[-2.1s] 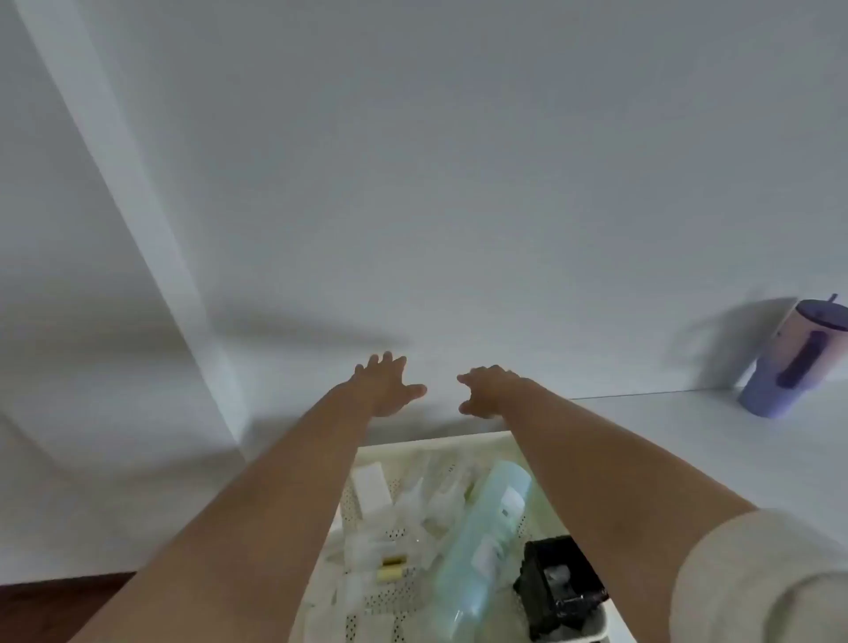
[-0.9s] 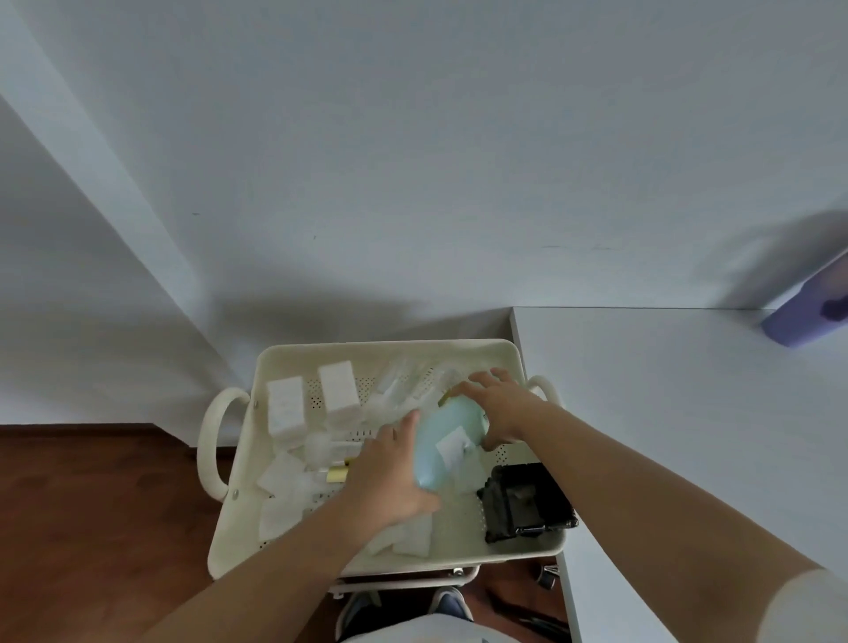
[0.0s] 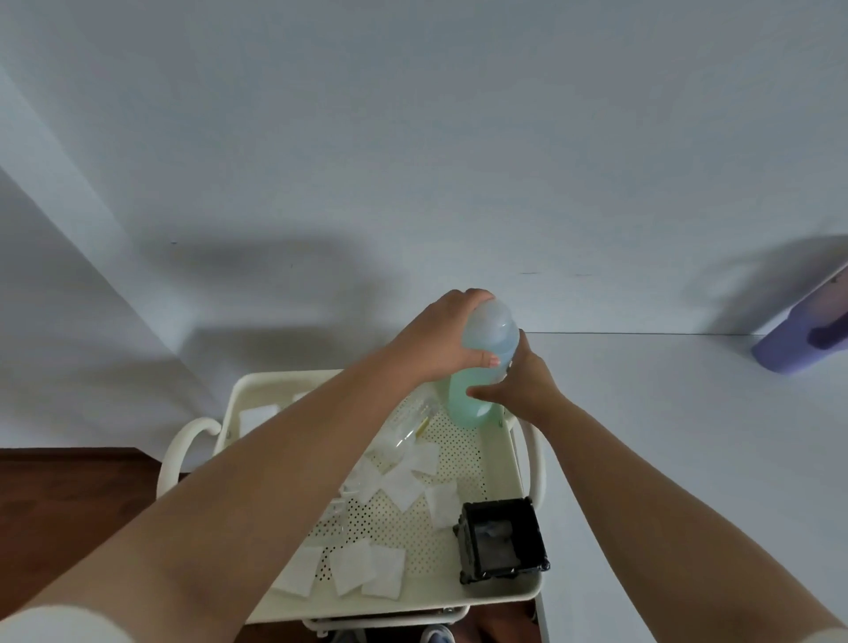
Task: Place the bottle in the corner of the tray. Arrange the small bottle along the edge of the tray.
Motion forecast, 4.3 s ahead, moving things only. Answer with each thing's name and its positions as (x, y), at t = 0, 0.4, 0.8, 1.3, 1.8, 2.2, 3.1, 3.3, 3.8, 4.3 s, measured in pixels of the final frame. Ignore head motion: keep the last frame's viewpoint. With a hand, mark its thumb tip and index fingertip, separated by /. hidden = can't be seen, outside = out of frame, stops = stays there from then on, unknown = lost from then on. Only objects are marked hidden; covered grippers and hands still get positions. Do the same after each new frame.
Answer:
small bottle with gold band: (417, 423) (417, 423) (408, 420) (395, 416) (419, 395) (426, 392) (430, 386) stops
small clear bottle: (395, 427) (395, 427) (374, 409) (356, 410) (390, 385) (395, 386) (380, 385) stops
small bottle with gold band: (312, 485) (312, 485) hidden hidden hidden hidden (318, 487) (349, 428) (361, 397) (361, 388)
small clear bottle: (305, 518) (305, 518) hidden hidden hidden hidden (300, 531) (300, 498) (323, 397) (331, 385)
left hand: (498, 361)/(490, 300) (398, 399)/(388, 350) (378, 443)/(354, 400) (361, 425)/(346, 391) (392, 394)/(387, 358) (396, 403)/(388, 362) (278, 555)/(285, 513) (298, 519)/(311, 470) (328, 412)/(323, 375) (330, 398)/(333, 361)
right hand: (466, 393)/(494, 335) (475, 388)/(515, 342) (420, 442)/(384, 420) (405, 441)/(385, 412) (425, 400)/(415, 368) (442, 403)/(422, 369) (332, 503)/(307, 450) (349, 474)/(334, 388) (350, 426)/(363, 374) (367, 406)/(366, 364)

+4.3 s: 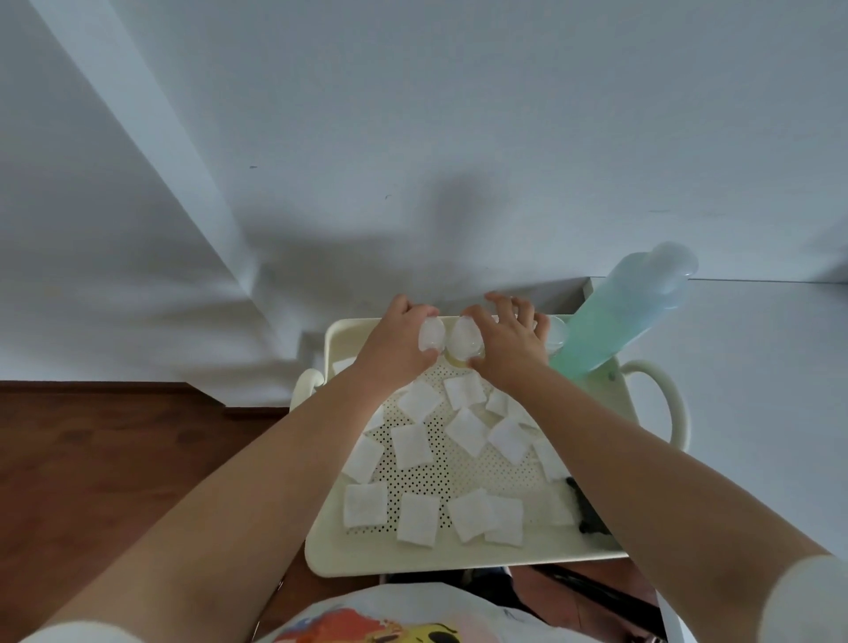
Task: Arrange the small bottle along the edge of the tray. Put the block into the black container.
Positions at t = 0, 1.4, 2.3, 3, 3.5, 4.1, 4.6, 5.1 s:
white rectangular block: hidden (356, 373) (350, 360) (357, 355) (345, 346) stops
white square pad: hidden (349, 416) (349, 416) (349, 416) hidden hidden (382, 428) (419, 415)
white square pad: (419, 400) (419, 400) (419, 400) (419, 400) (419, 400) (424, 412) (429, 410) (631, 457)
left hand: (436, 350)/(435, 310) (352, 403)/(350, 344) (336, 374)/(344, 335) (347, 365)/(350, 323) (390, 400)/(384, 337) (366, 424)/(381, 395) (365, 425)/(370, 403) (431, 425)/(414, 393)
right hand: (471, 358)/(468, 312) (397, 380)/(382, 330) (385, 375)/(380, 346) (427, 365)/(418, 323) (429, 362)/(436, 303) (441, 407)/(446, 394) (435, 414)/(434, 408) (644, 445)/(650, 437)

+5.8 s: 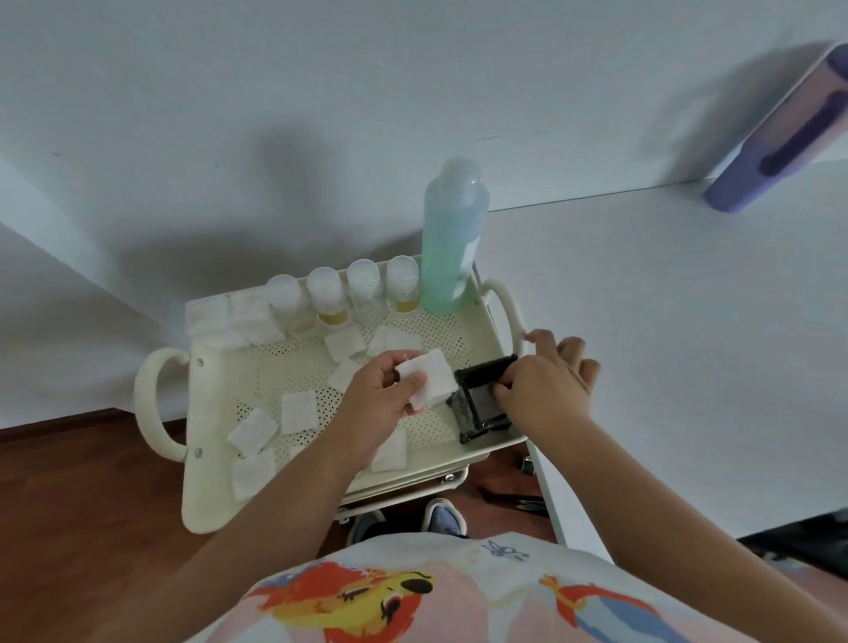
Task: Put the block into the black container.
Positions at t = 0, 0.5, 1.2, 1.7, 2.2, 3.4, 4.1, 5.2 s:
white square pad: (428, 378) (477, 369) (486, 400) (483, 405) (490, 398) (490, 398) hidden hidden
white square pad: (433, 383) (433, 383) (433, 383) (433, 383) (433, 383) (459, 337) (495, 393) (490, 377)
white square pad: (391, 379) (391, 379) (391, 379) (391, 379) (391, 379) (403, 359) (447, 366) (437, 360)
left hand: (421, 375)/(425, 357) (473, 369)/(471, 347) (492, 435)/(476, 355) (488, 438)/(473, 360) (413, 404)/(392, 356) (387, 366)/(388, 355) (430, 371)/(434, 358) (421, 365)/(425, 351)
right hand: (500, 384)/(500, 391) (486, 365)/(489, 333) (497, 380)/(497, 376) (494, 392)/(505, 420) (472, 307)/(452, 324) (478, 336)/(476, 332) (508, 385)/(503, 385) (499, 372)/(506, 383)

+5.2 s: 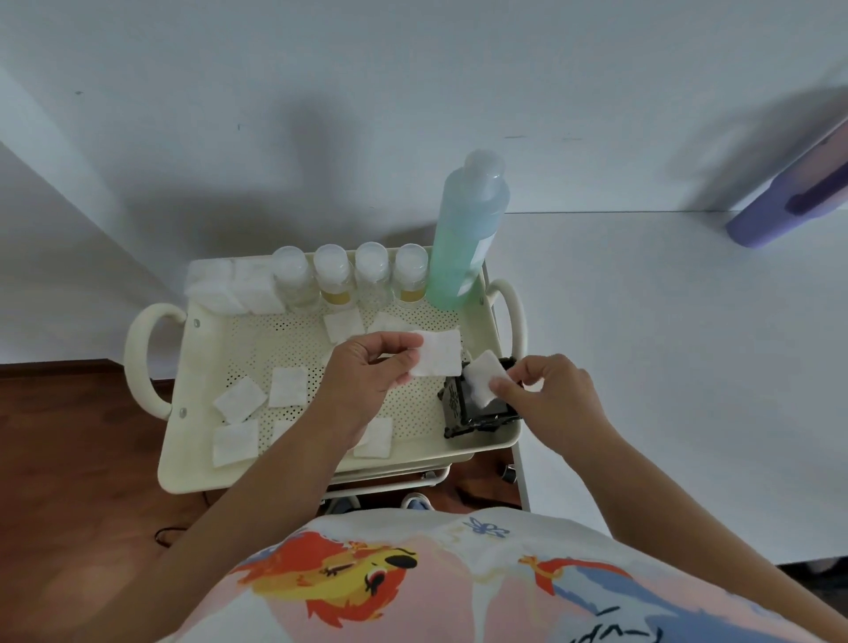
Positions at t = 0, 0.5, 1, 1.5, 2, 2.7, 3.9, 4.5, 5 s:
white square pad: (485, 378) (481, 390) (479, 397) hidden hidden hidden hidden hidden hidden
white square pad: (435, 353) (439, 358) (445, 359) (482, 375) (480, 395) (484, 396) (484, 396) hidden hidden
white square pad: (403, 335) (403, 335) (403, 335) (403, 335) (403, 336) (404, 336) (484, 369) (479, 397) (474, 401)
white square pad: (343, 359) (343, 359) (343, 359) (343, 359) (343, 359) (353, 378) (341, 371) (395, 351) (420, 352)
left hand: (417, 356)/(423, 342) (423, 360)/(428, 346) (427, 362)/(434, 348) (463, 378)/(470, 363) (456, 383)/(463, 368) (347, 382)/(347, 357) (331, 375)/(331, 369) (383, 355)/(382, 336) (409, 355)/(409, 336)
right hand: (495, 374)/(501, 386) (489, 371)/(492, 388) (498, 388)/(497, 386) (494, 361)/(497, 376) (499, 382)/(502, 385) (413, 331)/(413, 327) (502, 360)/(500, 360) (496, 381)/(491, 376) (492, 395)/(475, 399)

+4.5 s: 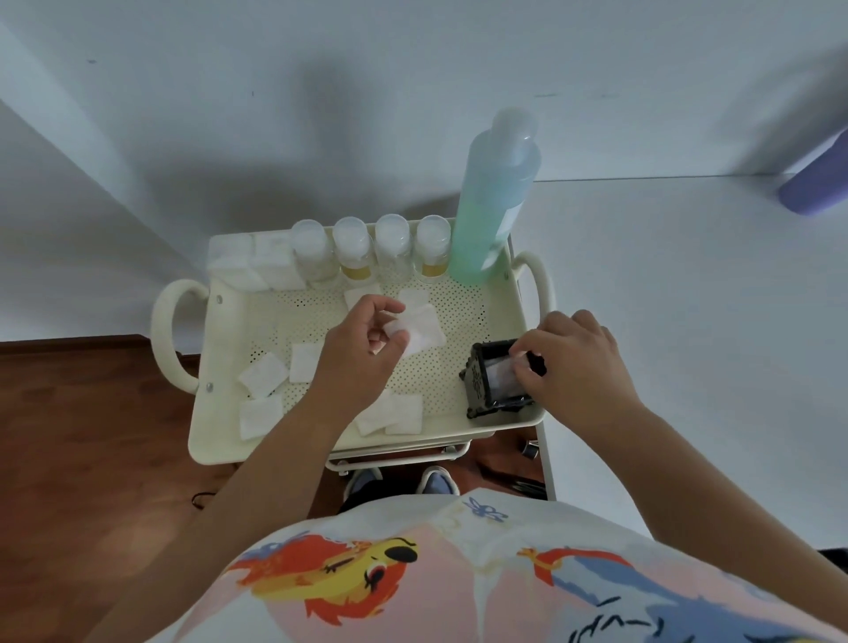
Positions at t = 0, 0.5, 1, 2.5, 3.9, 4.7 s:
white square pad: (416, 329) (442, 330) (509, 371) (510, 381) hidden hidden
white square pad: (413, 297) (413, 297) (413, 297) (438, 342) (507, 378) hidden
white square pad: (360, 296) (360, 296) (360, 296) (376, 358) (447, 346) (506, 373)
left hand: (405, 333)/(403, 313) (431, 333)/(431, 313) (490, 357)/(493, 335) (374, 361)/(370, 339) (450, 347)/(452, 323) (491, 369)/(494, 350)
right hand: (522, 360)/(516, 355) (518, 374)/(499, 379) (524, 353)/(529, 363) (432, 347)/(427, 322) (523, 363)/(524, 349) (522, 361)/(519, 375)

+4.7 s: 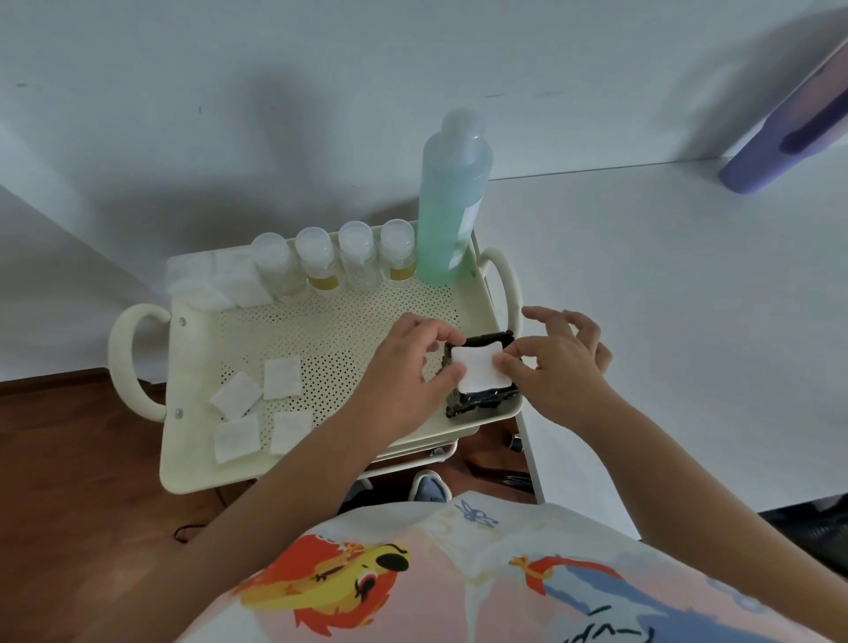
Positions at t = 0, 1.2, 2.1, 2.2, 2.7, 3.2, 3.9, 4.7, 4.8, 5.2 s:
white square pad: hidden hidden (351, 416) (348, 409) (487, 337) (486, 372) hidden hidden hidden hidden
white square pad: (292, 431) hidden (301, 435) (300, 430) (380, 367) (436, 355) (492, 366) stops
left hand: (465, 365)/(466, 345) (368, 385)/(365, 361) (304, 428)/(302, 419) (307, 421)/(299, 409) (367, 372)/(369, 357) (423, 358)/(425, 345) (480, 384)/(472, 351) (287, 409)/(289, 394) (245, 435)/(252, 410) (249, 447)/(227, 424)
right hand: (495, 353)/(494, 367) (484, 370)/(469, 380) (350, 421)/(355, 407) (344, 409)/(356, 396) (499, 322)/(510, 332) (496, 353)/(501, 352) (503, 361)/(507, 352) (406, 370)/(400, 365) (379, 390)/(364, 381) (396, 411)/(380, 396)

